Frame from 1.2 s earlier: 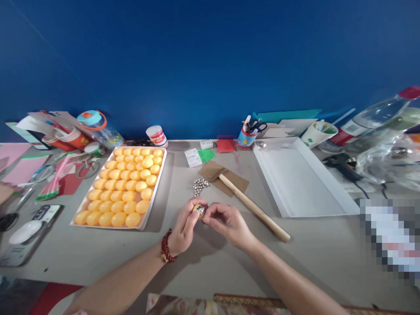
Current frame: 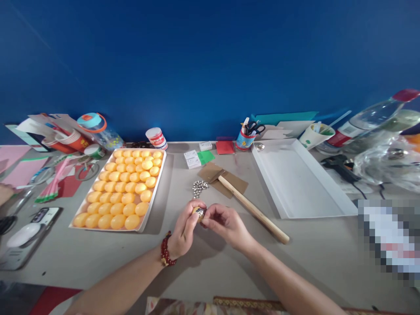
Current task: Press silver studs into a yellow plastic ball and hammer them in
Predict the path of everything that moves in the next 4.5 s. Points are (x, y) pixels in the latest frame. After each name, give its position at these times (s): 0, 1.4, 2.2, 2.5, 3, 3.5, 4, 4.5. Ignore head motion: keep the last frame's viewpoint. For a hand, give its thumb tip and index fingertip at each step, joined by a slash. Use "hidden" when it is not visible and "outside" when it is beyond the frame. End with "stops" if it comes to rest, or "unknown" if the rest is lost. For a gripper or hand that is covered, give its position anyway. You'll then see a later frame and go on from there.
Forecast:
yellow plastic ball with silver studs: (198, 213) (199, 214) (193, 210) (193, 212) (192, 207) (187, 200) (189, 199) (191, 204)
wooden-handled hammer: (247, 204) (247, 204) (247, 204) (247, 202) (240, 199) (224, 217) (224, 215) (225, 208)
left hand: (193, 211)/(203, 207) (195, 213)/(204, 209) (196, 212)/(199, 205) (197, 213)/(200, 208) (188, 204)/(197, 200) (180, 195)/(190, 190) (182, 197)/(192, 190) (194, 207)/(197, 197)
right hand: (203, 220)/(207, 223) (202, 217)/(208, 223) (238, 198)/(234, 189) (240, 195)/(235, 190) (235, 194)/(230, 189) (225, 211)/(216, 208) (223, 208)/(216, 208) (226, 201)/(222, 203)

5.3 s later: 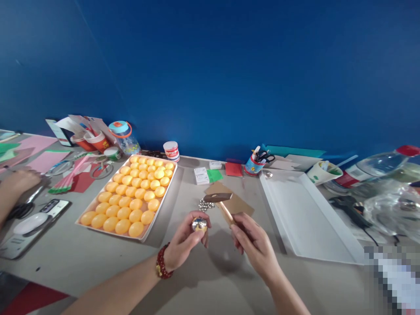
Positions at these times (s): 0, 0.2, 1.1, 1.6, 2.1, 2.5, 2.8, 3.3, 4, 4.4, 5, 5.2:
yellow plastic ball with silver studs: (199, 226) (199, 224) (193, 215) (194, 217) (194, 216) (195, 217) (194, 216) (198, 219) (187, 213) (193, 216) (192, 214) (197, 216)
wooden-handled hammer: (238, 230) (238, 231) (239, 239) (238, 240) (238, 239) (241, 237) (237, 239) (253, 225) (256, 232) stops
left hand: (203, 229)/(207, 219) (202, 228)/(207, 220) (194, 217)/(198, 208) (196, 219)/(200, 209) (196, 219)/(200, 208) (197, 219)/(201, 209) (196, 217)/(200, 208) (197, 223)/(203, 211) (187, 211)/(192, 208) (193, 215)/(198, 208) (192, 212)/(196, 207) (197, 217)/(201, 209)
right hand: (234, 225)/(229, 226) (234, 225)/(229, 227) (233, 236)/(224, 231) (232, 237)/(223, 231) (233, 236)/(224, 230) (236, 233)/(228, 229) (232, 237)/(223, 230) (242, 215)/(240, 209) (217, 234)/(206, 223) (208, 235)/(200, 222) (218, 225)/(207, 215) (219, 222)/(212, 225)

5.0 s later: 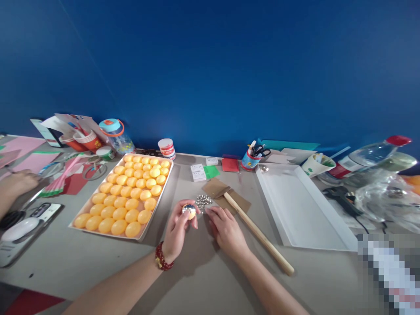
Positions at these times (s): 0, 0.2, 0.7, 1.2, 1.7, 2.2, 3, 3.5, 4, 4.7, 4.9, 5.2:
yellow plastic ball with silver studs: (189, 212) (194, 214) (203, 219) (205, 223) (207, 223) (207, 224) (207, 225) (207, 225) (207, 225) (207, 225) (207, 227) (207, 230)
silver stud: hidden hidden (218, 222) (214, 231) stops
left hand: (189, 210)/(194, 204) (195, 215)/(198, 207) (201, 223)/(206, 208) (208, 232)/(210, 213) (210, 234)/(213, 215) (209, 234)/(211, 216) (208, 234)/(211, 218) (208, 233)/(211, 218) (209, 234)/(212, 218) (209, 235)/(212, 217) (209, 236)/(215, 220) (211, 238)/(215, 225)
right hand: (216, 220)/(205, 212) (216, 218)/(210, 221) (219, 219)/(221, 222) (218, 230)/(217, 231) stops

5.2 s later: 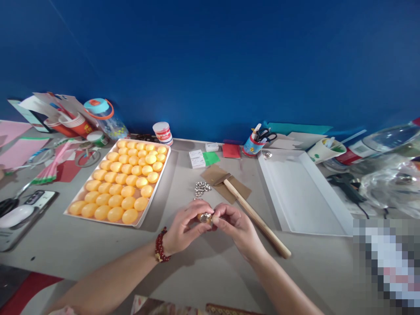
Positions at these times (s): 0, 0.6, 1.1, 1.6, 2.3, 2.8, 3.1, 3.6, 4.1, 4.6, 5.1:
yellow plastic ball with silver studs: (205, 218) (204, 219) (204, 218) (204, 220) (204, 215) (191, 206) (193, 206) (196, 211) (203, 215) stops
silver stud: hidden hidden hidden hidden hidden hidden hidden (213, 205) (215, 221) (211, 220) (210, 219)
left hand: (209, 226)/(213, 213) (208, 225)/(213, 215) (208, 224)/(213, 217) (209, 226)/(213, 219) (204, 219)/(210, 210) (192, 206)/(193, 199) (193, 206)/(195, 199) (198, 214)/(200, 205) (206, 223)/(210, 211) stops
right hand: (215, 218)/(216, 222) (214, 218)/(216, 223) (213, 218)/(215, 224) (212, 219)/(216, 225) (224, 206)/(224, 207) (217, 205)/(211, 198) (215, 197)/(212, 193) (215, 204)/(217, 207) (217, 219)/(217, 221) (213, 219)/(214, 224) (214, 218)/(215, 222)

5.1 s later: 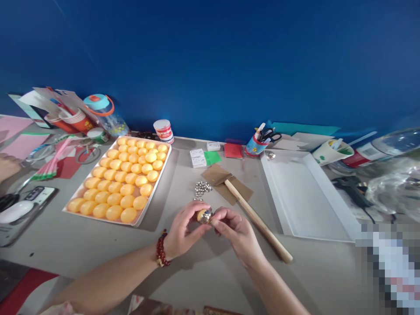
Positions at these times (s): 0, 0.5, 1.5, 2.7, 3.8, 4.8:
left hand: (208, 225)/(209, 209) (209, 228)/(211, 211) (205, 225)/(216, 215) (205, 226)/(216, 215) (200, 215)/(214, 214) (202, 214)/(216, 210)
right hand: (214, 220)/(215, 223) (214, 219)/(216, 221) (208, 232)/(204, 213) (207, 232)/(203, 213) (208, 230)/(202, 211) (204, 231)/(202, 213)

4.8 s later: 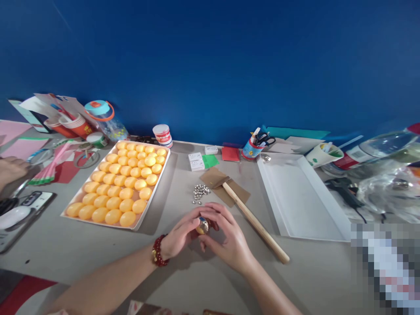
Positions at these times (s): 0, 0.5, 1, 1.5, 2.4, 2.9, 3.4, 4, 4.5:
yellow plastic ball with silver studs: (202, 226) (203, 222) (204, 221) (207, 223) (192, 211) (195, 216) (201, 216) (197, 210) (198, 206)
left hand: (200, 216)/(215, 212) (207, 229)/(213, 208) (201, 219)/(209, 209) (205, 226)/(210, 213) (193, 209)/(202, 205) (200, 215)/(202, 211) (201, 218)/(210, 207) (195, 207)/(204, 205) (196, 208)/(202, 198)
right hand: (202, 233)/(201, 215) (208, 230)/(205, 215) (206, 230)/(207, 211) (213, 227)/(209, 216) (212, 192)/(209, 195) (215, 206)/(219, 207) (218, 215)/(219, 215) (226, 205)/(218, 203) (244, 201)/(241, 199)

